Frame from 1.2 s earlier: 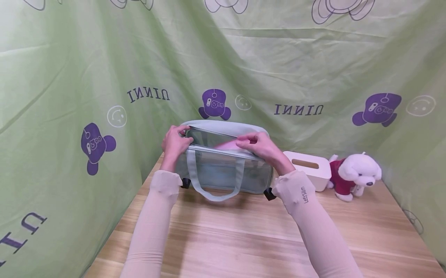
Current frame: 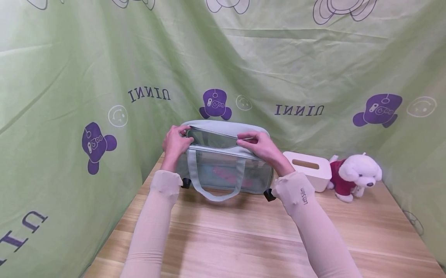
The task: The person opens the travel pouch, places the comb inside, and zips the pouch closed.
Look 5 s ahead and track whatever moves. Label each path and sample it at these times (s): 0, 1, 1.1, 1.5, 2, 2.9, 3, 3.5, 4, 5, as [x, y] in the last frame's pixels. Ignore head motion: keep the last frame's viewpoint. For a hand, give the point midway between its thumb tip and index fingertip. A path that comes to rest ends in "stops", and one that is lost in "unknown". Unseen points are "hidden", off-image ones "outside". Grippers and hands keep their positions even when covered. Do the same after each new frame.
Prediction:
left hand: [191, 132] [188, 131] [186, 131] [180, 132] [179, 135] [176, 131] [176, 131] [178, 136] [177, 131] [176, 131]
right hand: [237, 140] [262, 153] stops

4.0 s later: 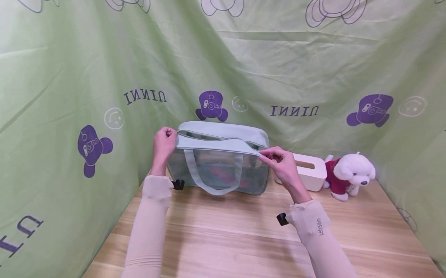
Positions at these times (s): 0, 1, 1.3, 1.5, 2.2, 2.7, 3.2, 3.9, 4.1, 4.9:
right hand: [261, 155] [260, 155] [260, 155] [260, 155] [243, 150] [225, 149] [227, 149] [225, 149] [225, 149] [205, 147]

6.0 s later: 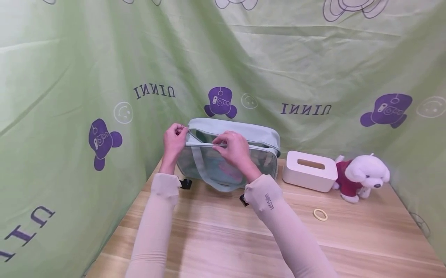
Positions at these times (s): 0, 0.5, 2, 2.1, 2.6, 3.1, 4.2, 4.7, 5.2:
left hand: [186, 129] [186, 131] [174, 144] [174, 144] [175, 144] [175, 145] [181, 139] [185, 133] [186, 131]
right hand: [212, 145] [213, 145] [193, 132] [187, 132] [185, 134] [189, 132] [196, 134] [195, 130] [195, 129]

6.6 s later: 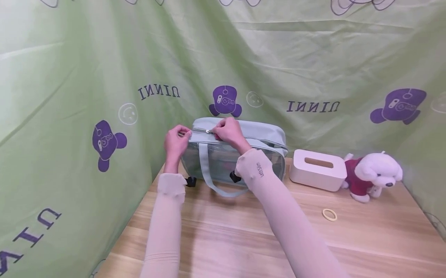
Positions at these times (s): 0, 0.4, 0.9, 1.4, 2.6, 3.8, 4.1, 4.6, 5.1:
left hand: [190, 132] [189, 132] [189, 132] [189, 132] [207, 133] [239, 145] stops
right hand: [213, 132] [230, 132] [254, 132] [263, 132] [265, 131] [275, 133] [284, 136] [294, 143] [297, 150]

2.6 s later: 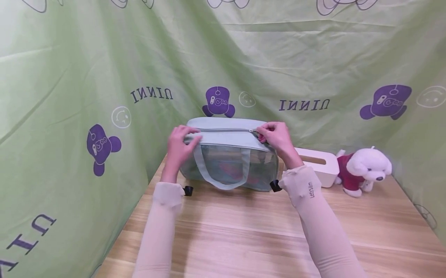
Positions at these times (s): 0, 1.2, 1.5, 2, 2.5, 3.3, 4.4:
left hand: [200, 134] [232, 144] stops
right hand: [257, 130] [267, 132] [276, 135] [287, 141] [290, 148] [283, 160] [281, 160]

